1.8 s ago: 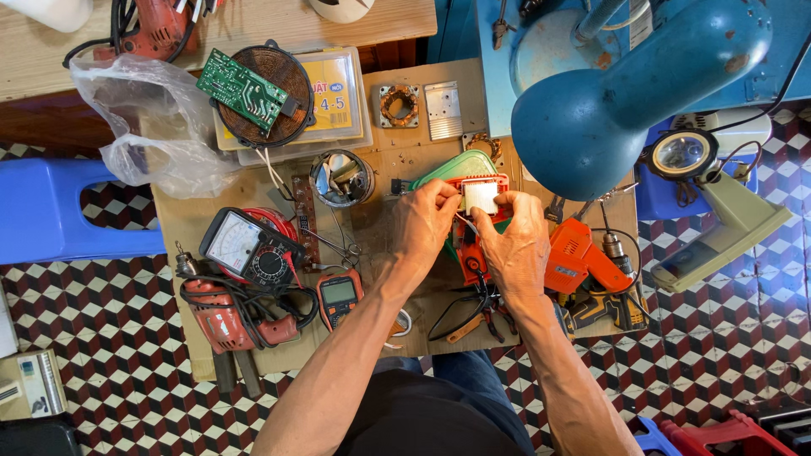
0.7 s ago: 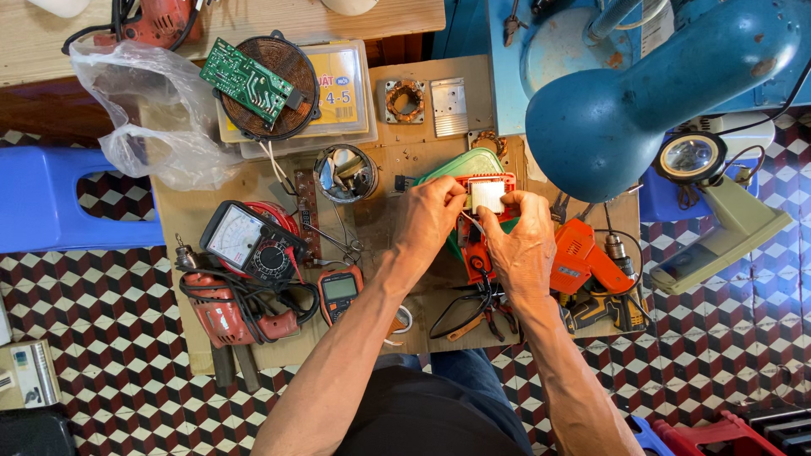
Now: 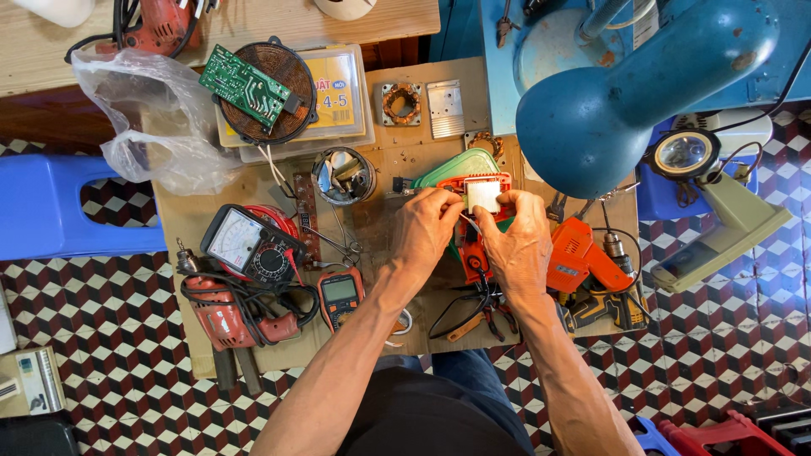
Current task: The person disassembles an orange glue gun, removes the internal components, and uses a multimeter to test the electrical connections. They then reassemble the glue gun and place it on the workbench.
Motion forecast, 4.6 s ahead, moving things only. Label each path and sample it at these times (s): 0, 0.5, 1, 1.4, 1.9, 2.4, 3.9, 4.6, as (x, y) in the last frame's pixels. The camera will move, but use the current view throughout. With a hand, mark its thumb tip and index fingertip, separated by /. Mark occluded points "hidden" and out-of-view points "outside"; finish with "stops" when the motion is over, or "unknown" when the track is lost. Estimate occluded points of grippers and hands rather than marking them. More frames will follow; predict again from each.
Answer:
left hand: (460, 205)/(455, 204) (461, 206)/(458, 205) (459, 203)/(455, 205) (456, 200)/(455, 210) (458, 200)/(456, 202) (458, 197)/(446, 190) (436, 200)/(438, 198) (436, 198)/(436, 198)
right hand: (478, 210)/(504, 201) (479, 210)/(504, 201) (479, 210)/(505, 201) (480, 209)/(506, 200) (480, 208)/(506, 199) (481, 209)/(507, 200) (466, 240)/(464, 204) (459, 236)/(452, 201)

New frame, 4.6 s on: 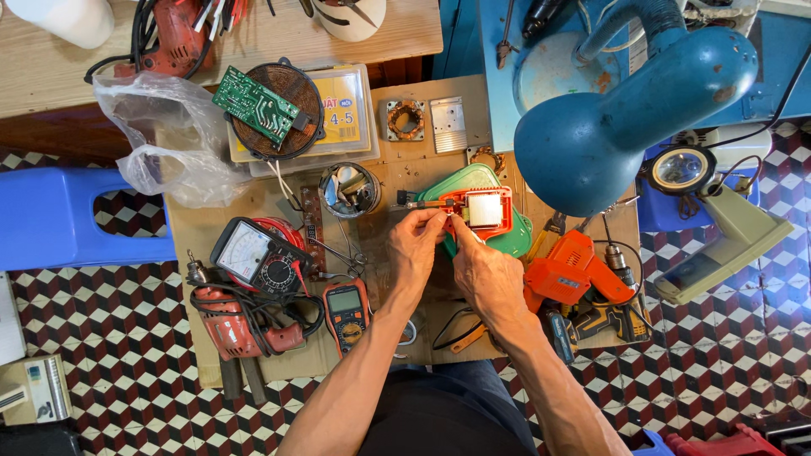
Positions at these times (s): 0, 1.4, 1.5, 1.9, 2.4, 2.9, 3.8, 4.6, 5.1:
orange glue gun casing half: (555, 280) (555, 280) (555, 280) (555, 280) (561, 288) (598, 295) (497, 254) (477, 240) (478, 231)
left hand: (440, 215)/(441, 214) (368, 285)/(380, 287) (379, 296)/(387, 293) (404, 323)/(405, 316) (415, 314)/(415, 307) (430, 296)/(431, 287) (449, 277)/(448, 268) (457, 261)/(449, 248) (468, 268)/(465, 259)
right hand: (463, 253)/(457, 218) (555, 295)/(559, 291) (545, 293)/(548, 289) (623, 264)/(634, 245) (572, 308)/(582, 265) (615, 315)/(629, 261) (524, 266)/(520, 208) (499, 249)/(490, 197) (498, 241)/(490, 188)

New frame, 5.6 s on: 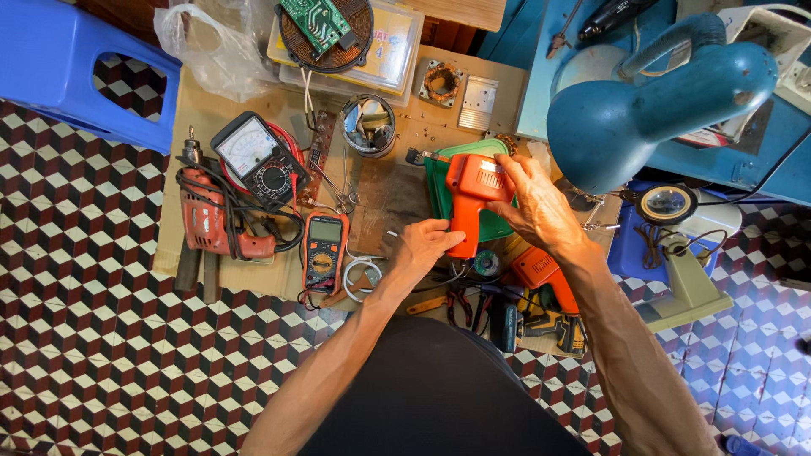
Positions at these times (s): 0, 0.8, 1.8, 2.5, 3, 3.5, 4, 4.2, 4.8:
orange glue gun body with inner components: (474, 195) (472, 196) (469, 205) (475, 205) (477, 204) (462, 219) (447, 246) (446, 247) (467, 249)
orange glue gun casing half: (479, 190) (475, 191) (467, 194) (477, 196) (481, 195) (469, 209) (455, 231) (453, 232) (484, 242)
left hand: (459, 236)/(445, 222) (459, 235)/(449, 227) (447, 185)/(441, 186) (449, 186)/(443, 189) (452, 180)/(450, 182) (429, 197)/(438, 187) (411, 231)/(421, 218) (415, 229)/(423, 215) (440, 238)/(458, 218)
right hand: (488, 209)/(501, 157) (483, 209)/(495, 154) (474, 211)/(488, 161) (500, 190)/(506, 189) (501, 190)/(501, 187) (483, 234)/(503, 191) (460, 270)/(477, 221) (459, 272)/(474, 224) (510, 251)/(492, 232)

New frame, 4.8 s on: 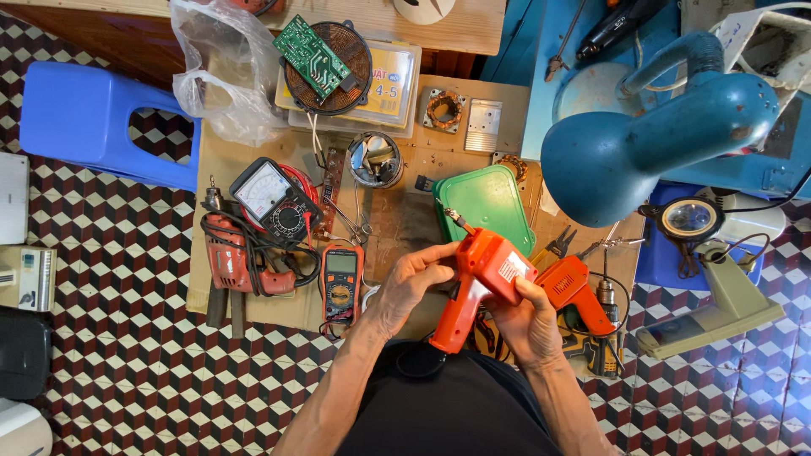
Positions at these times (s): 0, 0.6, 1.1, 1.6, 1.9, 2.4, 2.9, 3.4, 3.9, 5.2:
orange glue gun body with inner components: (479, 275) (508, 287) (514, 281) (520, 266) (522, 271) (502, 276) (498, 275) (501, 275) (505, 284) (492, 291)
orange glue gun casing half: (494, 269) (526, 280) (532, 275) (537, 266) (537, 272) (514, 276) (507, 274) (510, 275) (513, 288) (500, 299)
left hand: (448, 270)/(466, 246) (487, 293)/(501, 269) (500, 285)/(505, 258) (510, 309)/(497, 301) (499, 310)/(493, 315) (471, 307)/(481, 308) (464, 308)/(478, 306) (465, 308)/(471, 304) (459, 317)/(464, 298) (455, 305)/(458, 255)
right hand: (521, 277)/(503, 255) (545, 279)/(517, 260) (552, 273)/(524, 257) (555, 281)/(537, 240) (555, 290)/(534, 244) (524, 289)/(515, 257) (514, 286)/(512, 250) (517, 292)/(510, 252) (507, 311)/(508, 263) (503, 297)/(501, 272)

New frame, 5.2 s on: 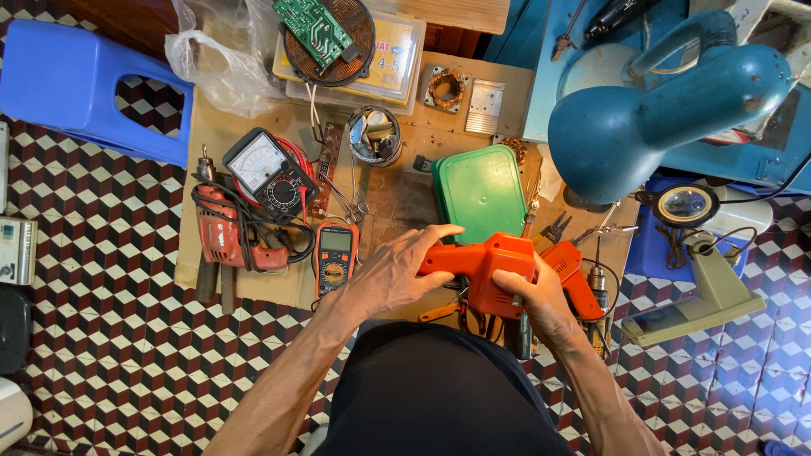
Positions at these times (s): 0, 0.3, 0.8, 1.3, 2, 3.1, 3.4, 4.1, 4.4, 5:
orange glue gun body with inner components: (489, 267) (489, 267) (487, 263) (487, 264) (484, 261) (471, 235) (475, 222) (480, 213) (482, 214) (478, 208)
orange glue gun casing half: (497, 275) (497, 275) (495, 271) (494, 271) (492, 267) (479, 236) (483, 223) (488, 212) (489, 213) (485, 206)
left hand: (451, 279)/(456, 230) (451, 279)/(455, 240) (448, 280)/(449, 242) (448, 278)/(452, 240) (444, 270)/(447, 215) (470, 259)/(474, 246) (478, 248)/(477, 231) (415, 228)/(418, 228) (436, 255)/(436, 243) (442, 254)/(438, 244)
right hand: (499, 272)/(497, 250) (497, 273)/(497, 249) (496, 268)/(494, 245) (494, 268)/(492, 244) (490, 265)/(491, 239) (526, 231)/(493, 222) (525, 212)/(500, 209) (507, 205)/(496, 187) (507, 202)/(495, 182) (498, 195)/(491, 180)

